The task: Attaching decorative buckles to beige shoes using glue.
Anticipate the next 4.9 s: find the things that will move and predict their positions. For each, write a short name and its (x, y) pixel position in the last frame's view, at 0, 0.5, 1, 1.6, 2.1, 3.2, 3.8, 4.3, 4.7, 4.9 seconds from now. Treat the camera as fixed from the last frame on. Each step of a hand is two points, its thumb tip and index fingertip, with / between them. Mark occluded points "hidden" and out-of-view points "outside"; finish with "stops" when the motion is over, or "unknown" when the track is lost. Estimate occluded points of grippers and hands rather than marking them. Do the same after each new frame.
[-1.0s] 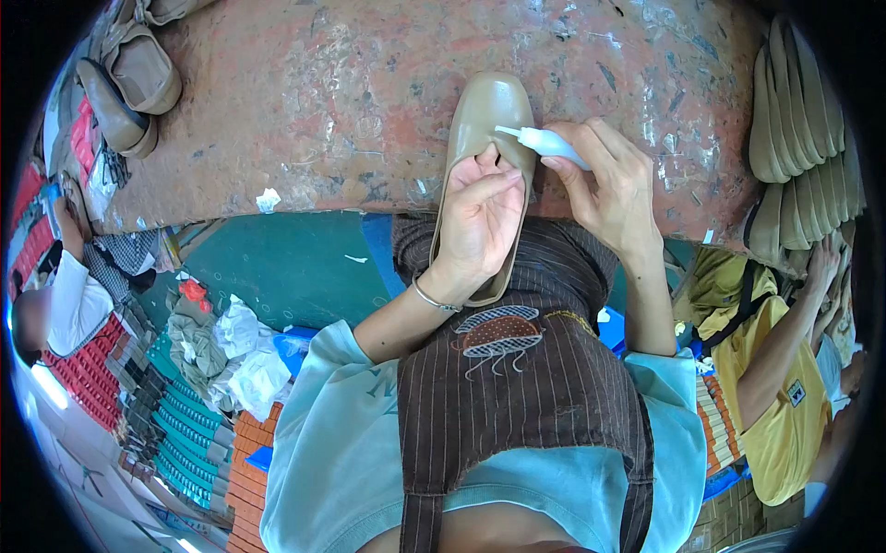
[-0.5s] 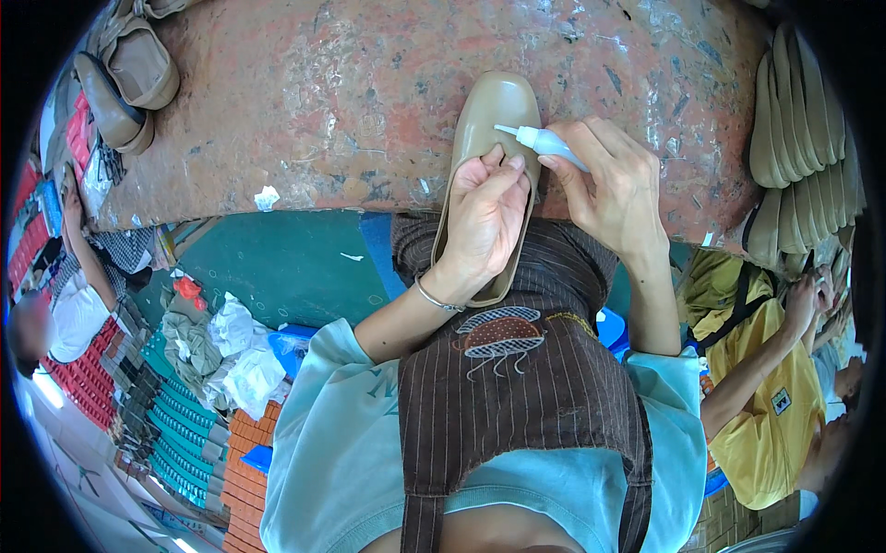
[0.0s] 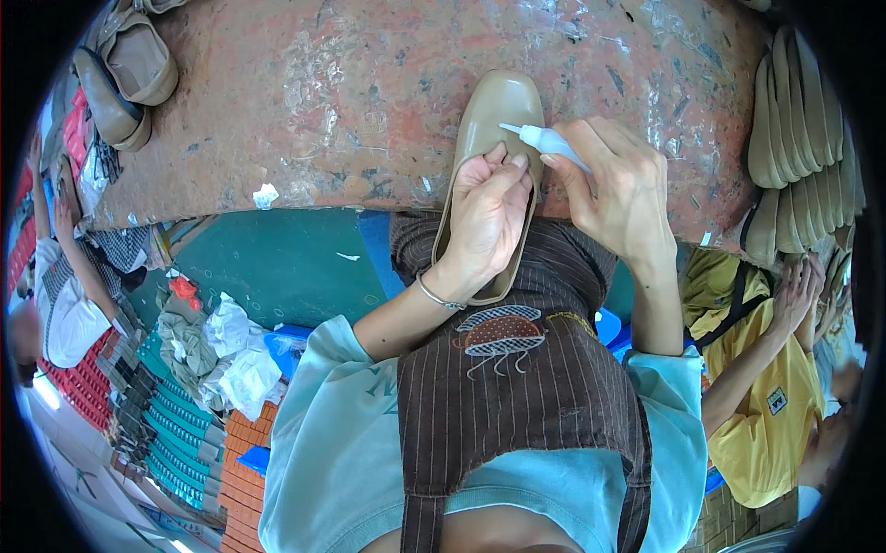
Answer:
beige loafer shoe: (491, 173) (492, 173) (497, 174) (497, 168) (497, 169) (167, 97) (104, 37) stops
small white glue bottle: (552, 144) (581, 139) (624, 60) (624, 60) (624, 60) (624, 60) (621, 74) (625, 85) (651, 61) (641, 38)
decorative buckle with beige strap: hidden hidden hidden outside (529, 126) hidden hidden hidden hidden hidden
left hand: (517, 158)/(517, 136) (516, 160)/(510, 142) (519, 164)/(508, 149) (516, 158)/(499, 151) (518, 154)/(516, 136) (112, 157)/(118, 122) unknown
right hand: (554, 154)/(572, 148) (581, 152)/(590, 130) (639, 87)/(664, 63) outside (543, 150)/(549, 110) (634, 114)/(674, 91) (597, 87)/(618, 66) (600, 101)/(612, 90) (619, 69)/(626, 57) (583, 63)/(596, 35)

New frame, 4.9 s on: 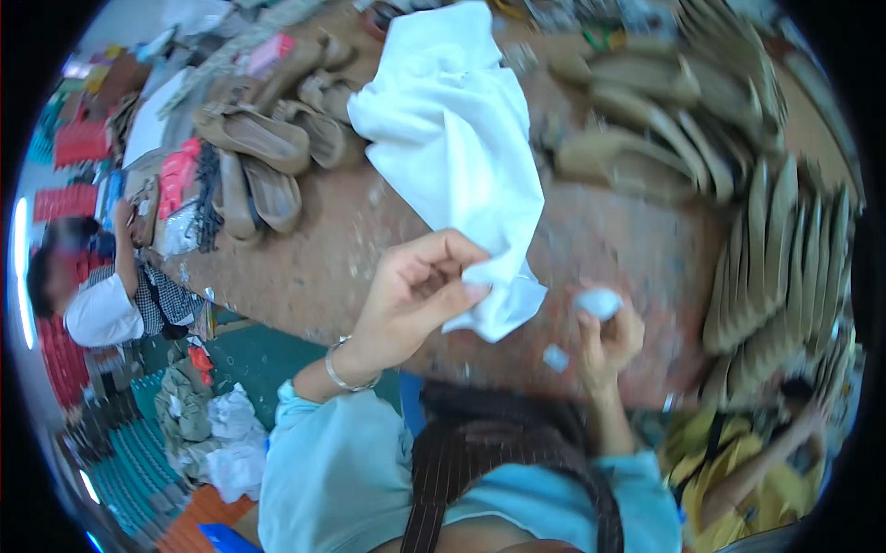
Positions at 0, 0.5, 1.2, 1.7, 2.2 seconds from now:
small white glue bottle: (598, 303) (542, 370) (543, 401) (537, 365) (535, 379)
white cloth: (457, 152) (504, 294) (520, 308) (521, 287) (518, 290)
left hand: (471, 277)/(482, 259) (496, 359)/(517, 329) (535, 350)/(536, 351) (519, 318)/(521, 320) (518, 312)/(532, 322)
right hand: (571, 309)/(581, 290) (520, 373)/(525, 353) (547, 386)/(506, 384) (521, 360)/(526, 346) (536, 366)/(508, 374)

